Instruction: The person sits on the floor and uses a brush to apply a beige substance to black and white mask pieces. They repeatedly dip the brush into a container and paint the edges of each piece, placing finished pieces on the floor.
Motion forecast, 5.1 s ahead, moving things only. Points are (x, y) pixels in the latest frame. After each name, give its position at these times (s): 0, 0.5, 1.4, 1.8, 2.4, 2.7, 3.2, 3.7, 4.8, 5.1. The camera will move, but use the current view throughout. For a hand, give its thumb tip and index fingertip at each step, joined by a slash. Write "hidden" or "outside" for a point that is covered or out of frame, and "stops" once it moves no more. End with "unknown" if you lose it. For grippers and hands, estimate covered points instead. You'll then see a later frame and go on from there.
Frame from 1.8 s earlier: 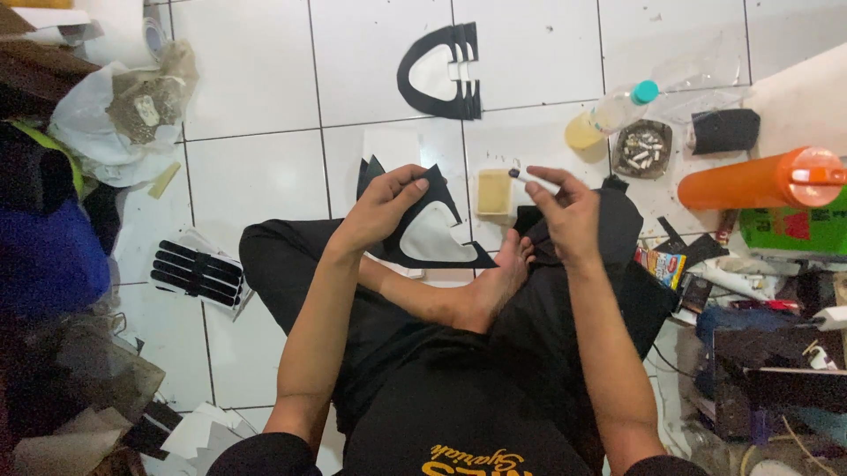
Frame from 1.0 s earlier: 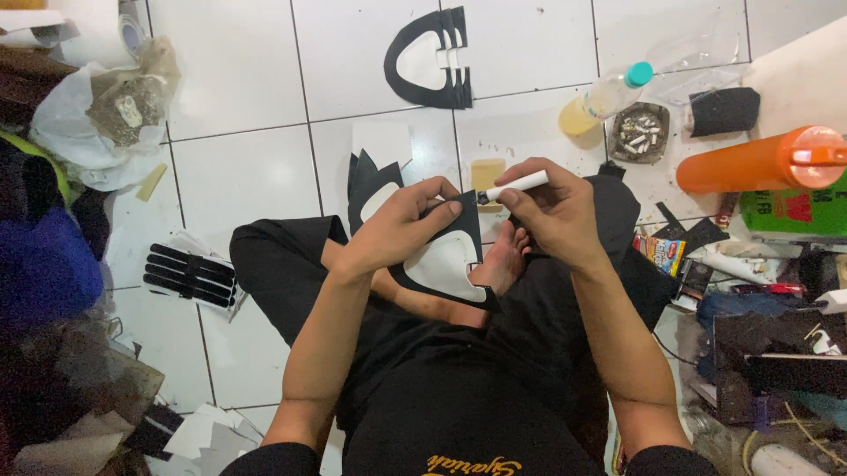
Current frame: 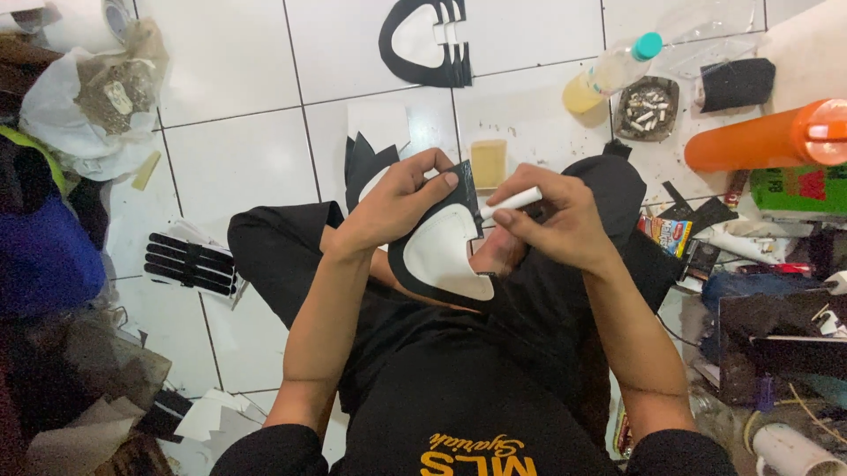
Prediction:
white-handled glue brush: (511, 202) (510, 232) (526, 169) (516, 240) (511, 190) (508, 178) (505, 235) (509, 172) (481, 173) (495, 158)
black and white mask piece: (441, 249) (440, 243) (442, 267) (438, 251) (439, 255) (439, 258) (435, 248) (436, 259) (377, 188) (367, 188)
left hand: (448, 174)/(451, 185) (447, 171)/(453, 180) (466, 202)/(472, 210) (449, 175)/(454, 183) (455, 186)/(459, 195) (456, 188)/(460, 197) (447, 175)/(453, 183) (454, 191)/(462, 196) (381, 190)/(386, 170) (382, 203)/(376, 186)
right hand: (490, 217)/(486, 203) (498, 240)/(490, 225) (508, 184)/(507, 169) (499, 246)/(491, 231) (495, 204)/(492, 189) (492, 189)/(489, 173) (491, 241)/(485, 228) (497, 167)/(495, 150) (469, 187)/(466, 176) (488, 163)/(493, 156)

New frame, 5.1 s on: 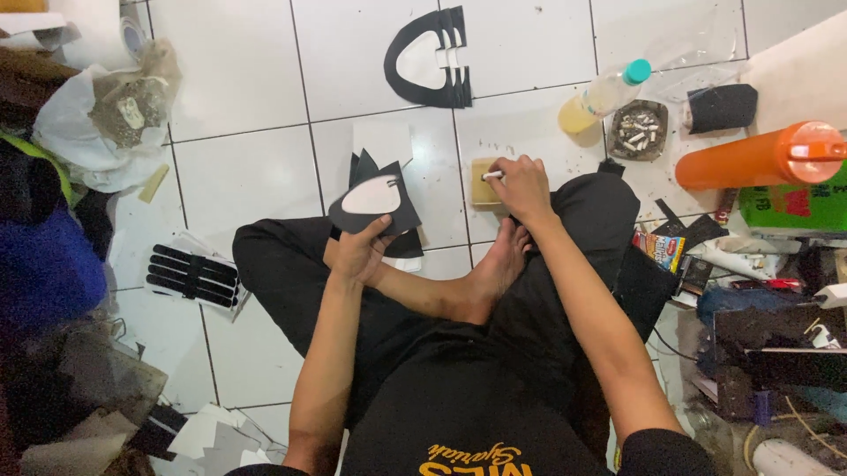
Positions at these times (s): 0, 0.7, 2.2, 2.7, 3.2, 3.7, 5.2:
white-handled glue brush: (495, 175) (489, 201) (501, 202) (550, 147) (516, 180) (502, 192) (540, 173)
black and white mask piece: (373, 201) (364, 180) (390, 159) (410, 166) (388, 159) (394, 166) (426, 167)
left hand: (388, 215)/(381, 199) (387, 196)/(378, 184) (409, 181)/(411, 169) (423, 201)/(424, 189) (411, 187)/(417, 182) (412, 194)/(417, 203) (436, 199)/(434, 181)
right hand: (488, 179)/(493, 173) (484, 204)/(491, 197) (494, 202)/(503, 197) (539, 145)/(544, 141) (502, 184)/(514, 189) (501, 183)/(508, 187) (530, 179)/(537, 163)

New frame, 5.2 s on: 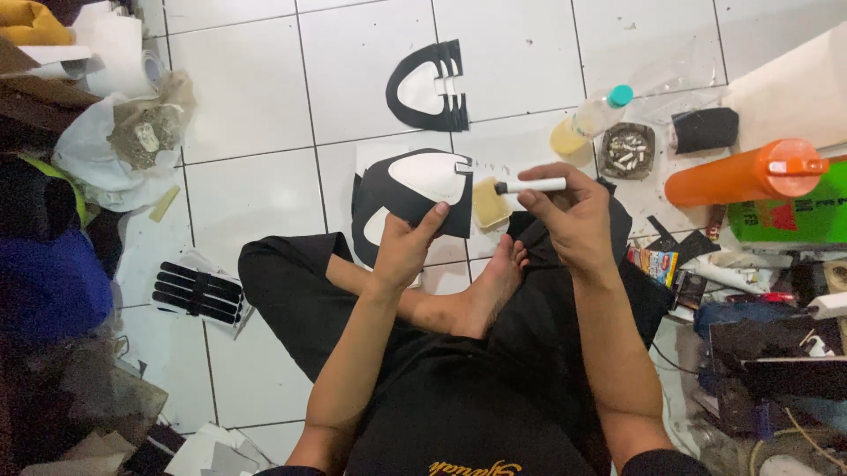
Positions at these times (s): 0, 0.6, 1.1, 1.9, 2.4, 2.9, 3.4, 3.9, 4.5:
white-handled glue brush: (531, 185) (526, 195) (519, 196) (507, 224) (506, 247) (518, 204) (533, 198) (514, 190) (507, 186)
black and white mask piece: (423, 182) (437, 195) (436, 196) (422, 191) (419, 189) (437, 205) (381, 151) (370, 25) (408, 86)
left hand: (433, 213)/(432, 196) (457, 226)/(450, 191) (449, 225)/(449, 193) (435, 225)/(437, 213) (440, 211)/(442, 202) (455, 228)/(457, 203) (403, 165)/(395, 152) (397, 50)/(390, 53) (423, 115)/(417, 123)
right hand: (521, 190)/(528, 176) (507, 190)/(515, 189) (495, 195)/(503, 194) (486, 234)/(488, 225) (485, 253)/(487, 243) (495, 208)/(503, 199) (511, 200)/(515, 196) (505, 187)/(508, 190) (499, 183)/(503, 186)

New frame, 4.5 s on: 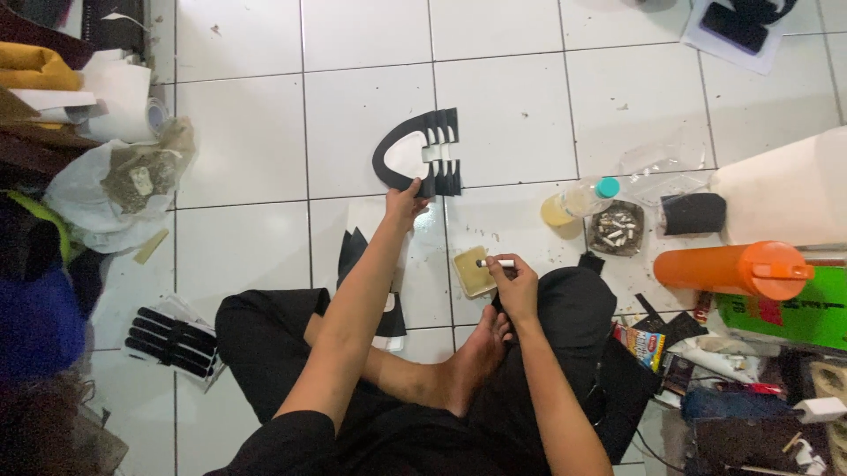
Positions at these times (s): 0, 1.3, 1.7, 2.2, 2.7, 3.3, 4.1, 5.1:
white-handled glue brush: (496, 263) (487, 260) (469, 271) (462, 266) (469, 297) (468, 302) (473, 280) (484, 295)
black and white mask piece: (405, 155) (395, 181) stops
black and white mask piece: (379, 294) (355, 278) (356, 278) (347, 273) (342, 274) (359, 289) (394, 334) (403, 365)
left hand: (419, 181)/(413, 187) (358, 253)/(329, 245) (352, 253)/(322, 242) (338, 250)/(329, 246) (328, 250)/(329, 251) (359, 252)/(360, 248) (411, 293)/(416, 292) (429, 312)/(439, 313)
right hand: (488, 260)/(492, 262) (480, 253)/(481, 258) (462, 273)/(465, 267) (456, 271)/(461, 264) (461, 300)/(467, 293) (461, 299)/(479, 305) (465, 278)/(471, 280) (477, 306)/(479, 290)

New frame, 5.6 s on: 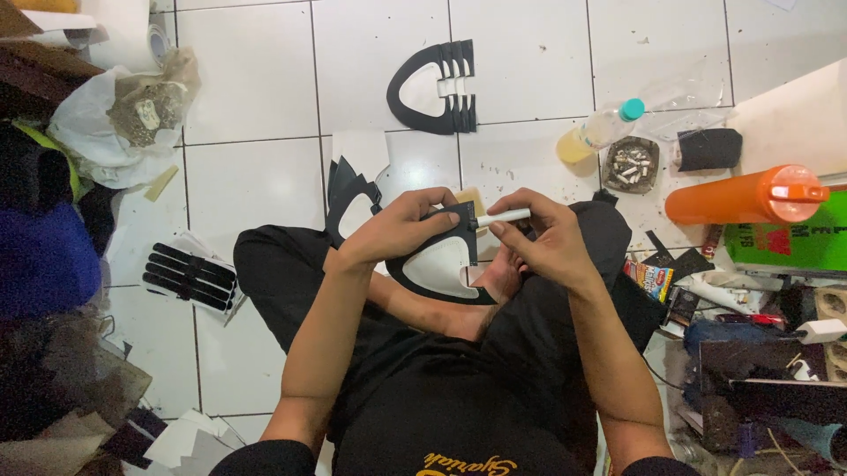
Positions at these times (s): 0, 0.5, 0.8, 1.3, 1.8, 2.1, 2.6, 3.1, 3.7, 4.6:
white-handled glue brush: (500, 218) (496, 243) (499, 248) (498, 216) (500, 230) (503, 223) (504, 222) (492, 244) (491, 243) (484, 295)
black and white mask piece: (437, 262) (431, 262) (427, 262) (431, 280) (431, 280) (428, 286) (433, 274) (427, 264) (430, 272) (410, 241)
left hand: (455, 216)/(461, 220) (447, 203)/(449, 211) (446, 200)/(448, 209) (457, 226)/(460, 233) (456, 230)/(462, 235) (454, 238)/(461, 242) (452, 220)/(455, 227) (444, 210)/(446, 218) (450, 217)/(451, 225) (413, 182)/(415, 189)
right hand: (491, 227)/(492, 212) (486, 247)/(484, 231) (490, 255)/(486, 238) (490, 226)/(488, 211) (490, 239)/(486, 223) (497, 228)/(496, 213) (494, 239)/(493, 223) (486, 250)/(483, 233) (483, 249)/(477, 235) (477, 305)/(471, 295)

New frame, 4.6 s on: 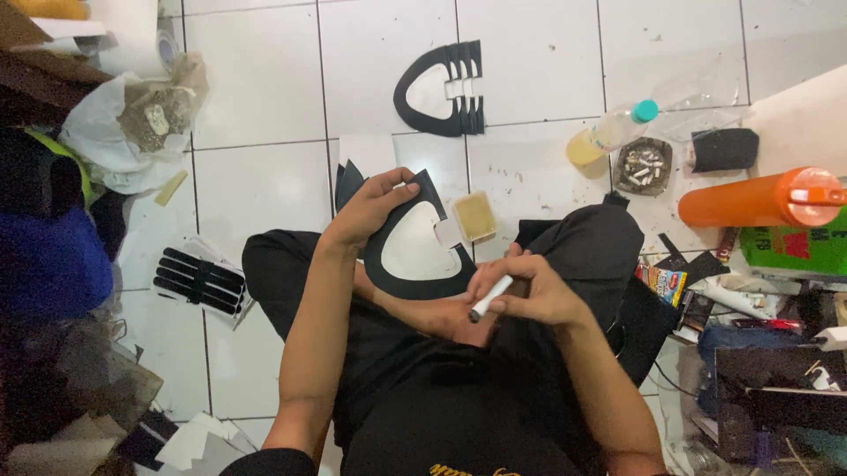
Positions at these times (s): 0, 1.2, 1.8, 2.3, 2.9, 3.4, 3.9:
white-handled glue brush: (490, 297) (478, 216) (480, 228) (470, 204) (482, 234) (496, 228) (493, 217)
black and white mask piece: (416, 242) (408, 216) (410, 213) (385, 199) (390, 195) (396, 199) (416, 211)
left hand: (419, 183)/(421, 190) (445, 228)/(438, 224) (434, 238)/(432, 234) (408, 217)/(404, 204) (414, 215)/(406, 199) (420, 220)/(416, 208) (444, 237)/(428, 198)
right hand: (483, 307)/(476, 297) (471, 216)/(469, 211) (472, 227)/(470, 220) (472, 208)/(470, 201) (476, 240)/(484, 236) (487, 230)/(498, 229) (484, 223)/(486, 205)

